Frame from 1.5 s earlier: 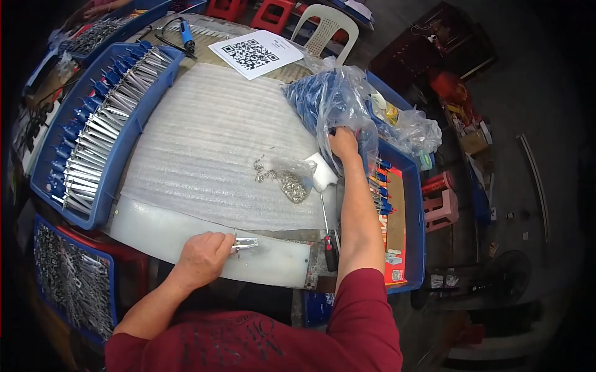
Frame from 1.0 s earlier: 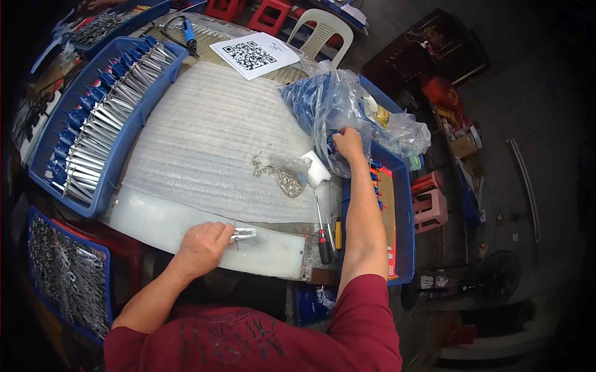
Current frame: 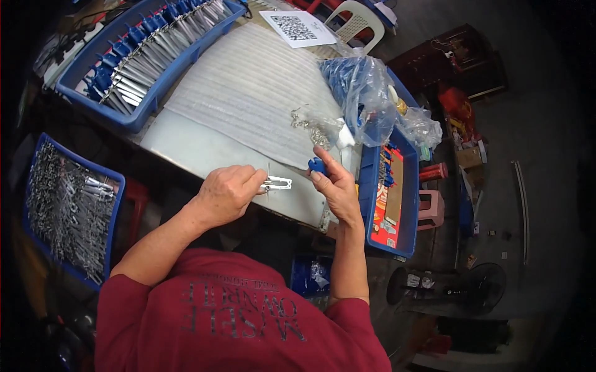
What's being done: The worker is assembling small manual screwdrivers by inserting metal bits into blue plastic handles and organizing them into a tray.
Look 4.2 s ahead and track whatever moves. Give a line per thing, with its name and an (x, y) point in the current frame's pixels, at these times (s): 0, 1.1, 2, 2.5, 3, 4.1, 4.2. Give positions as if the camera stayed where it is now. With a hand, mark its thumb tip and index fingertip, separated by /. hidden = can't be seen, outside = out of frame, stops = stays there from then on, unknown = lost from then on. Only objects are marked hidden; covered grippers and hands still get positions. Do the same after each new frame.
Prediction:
silver metal tool body with cross pin: (271, 183) (264, 193) (262, 203) (262, 213) (261, 215) (259, 220) (258, 221)
blue plastic handle cap: (318, 167) (298, 193) (287, 209) (278, 214) (276, 218) stops
left hand: (257, 190)/(258, 181) (252, 202)/(253, 189) (250, 210)/(253, 198) (251, 221)/(256, 205) (249, 222)/(255, 208) (250, 227)/(255, 213) (250, 227)/(255, 213)
right hand: (310, 173)/(314, 150) (290, 199)/(290, 185) (293, 203)/(280, 199) (281, 210)/(271, 208) (278, 215)/(269, 210) (273, 228)/(272, 209) (271, 231)/(273, 210)

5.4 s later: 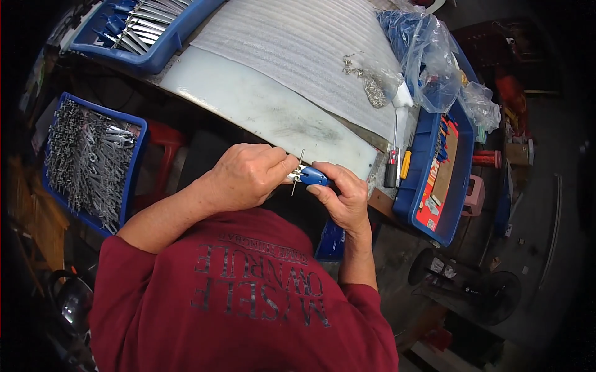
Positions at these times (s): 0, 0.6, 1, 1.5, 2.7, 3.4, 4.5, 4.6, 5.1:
silver metal tool body with cross pin: (293, 174) (294, 172) (295, 172) (296, 172) hidden (297, 170) (297, 155) (297, 152) (295, 121)
blue plastic handle cap: (314, 177) (314, 175) (314, 175) (315, 174) (316, 175) (317, 174) (318, 158) (318, 155) (315, 123)
right hand: (307, 188)/(316, 167) (309, 184)/(316, 164) (309, 183)/(318, 164) (309, 186)/(317, 165) (311, 184)/(319, 164) (311, 185)/(320, 164) (328, 175)/(337, 146) (333, 172)/(341, 145) (368, 105)/(366, 99)

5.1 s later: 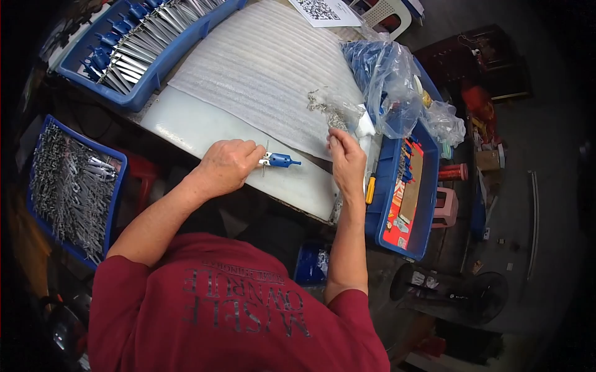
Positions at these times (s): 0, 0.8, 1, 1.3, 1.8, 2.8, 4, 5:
right hand: (331, 139)/(329, 132) (321, 127)/(313, 114) (320, 131)/(315, 123) (328, 125)/(328, 120) (318, 121)/(319, 120) (294, 160)/(297, 162) (293, 158)/(297, 160) (289, 158)/(298, 165)

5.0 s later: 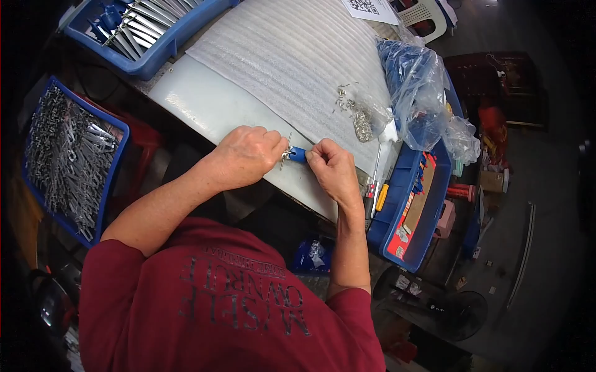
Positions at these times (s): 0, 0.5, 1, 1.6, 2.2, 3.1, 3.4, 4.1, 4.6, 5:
silver metal tool body with cross pin: (284, 153) (285, 152) (286, 152) (285, 151) (285, 151) (286, 152) (286, 152) (287, 163) (288, 172) (289, 173)
blue plastic handle cap: (298, 154) (302, 155) (303, 154) (303, 154) (302, 154) (301, 154) (301, 153) (302, 166) (304, 175) (304, 176)
left hand: (269, 154)/(274, 149) (268, 154)/(275, 148) (270, 154)/(276, 147) (272, 154)/(274, 148) (272, 152)/(272, 149) (270, 153)/(275, 148) (271, 154)/(275, 149) (275, 166)/(276, 159) (274, 173)/(277, 166) (272, 172)/(277, 167)
right hand: (309, 153)/(316, 161) (343, 117)/(344, 124) (339, 110)/(341, 115) (332, 128)/(332, 127) (319, 161)/(320, 163) (312, 159)/(314, 160) (310, 158)/(315, 161) (311, 162)/(309, 159) (314, 170)/(305, 168) (315, 169)/(304, 167)

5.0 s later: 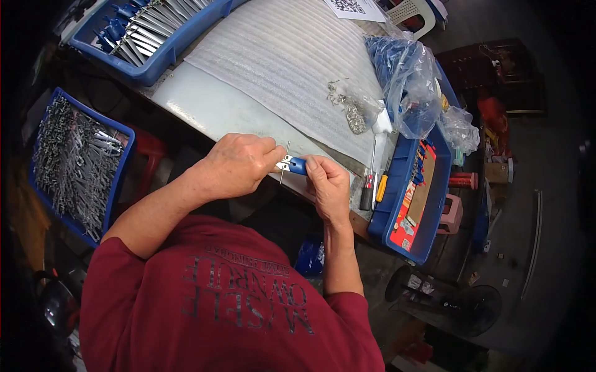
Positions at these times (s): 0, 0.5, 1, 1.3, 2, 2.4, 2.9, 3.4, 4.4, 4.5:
silver metal tool body with cross pin: (283, 163) (283, 159) (283, 161) (287, 161) (283, 151) (281, 139) (279, 138) (280, 140) (285, 159) (285, 160)
blue plastic handle cap: (299, 166) (301, 162) (295, 163) (300, 164) (300, 153) (297, 140) (294, 138) (294, 141) (304, 163) (304, 164)
left hand: (267, 163)/(271, 157) (269, 161)/(273, 154) (267, 163)/(271, 157) (271, 164)/(277, 156) (271, 156)/(272, 148) (268, 145)/(269, 139) (268, 142)/(269, 137) (269, 145)/(271, 136) (270, 164)/(282, 149) (270, 164)/(281, 150)
right hand: (309, 159)/(299, 159) (331, 155)/(328, 148) (301, 162)/(313, 170) (308, 163)/(318, 171) (322, 154)/(328, 162) (340, 120)/(342, 127) (305, 138)/(310, 136) (305, 142)/(310, 141) (321, 154)/(305, 159) (321, 155)/(305, 159)

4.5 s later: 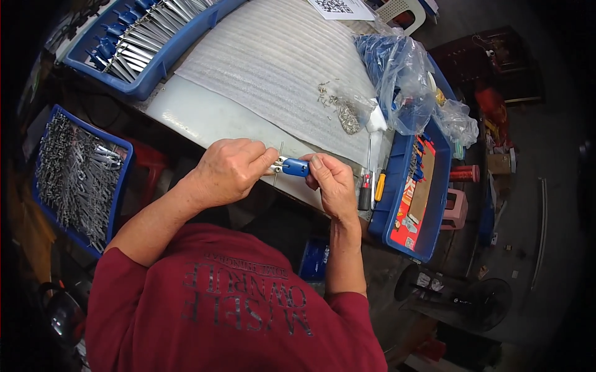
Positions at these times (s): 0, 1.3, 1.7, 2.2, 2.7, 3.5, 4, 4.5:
silver metal tool body with cross pin: (277, 165) (274, 176) (274, 175) (272, 155) (271, 148) stops
blue plastic handle cap: (296, 167) (290, 179) (290, 178) (292, 157) (288, 150) stops
left hand: (262, 170)/(272, 155) (262, 178)/(270, 166) (260, 179)/(268, 166) (262, 158)/(266, 150) (260, 152)/(264, 144) stops
right hand: (313, 157)/(298, 163) (298, 173)/(289, 174) (298, 171)/(291, 177) (337, 141)/(333, 138) (332, 120)/(334, 119) (310, 151)/(312, 157) (298, 155)/(302, 156) (295, 152)/(300, 155)

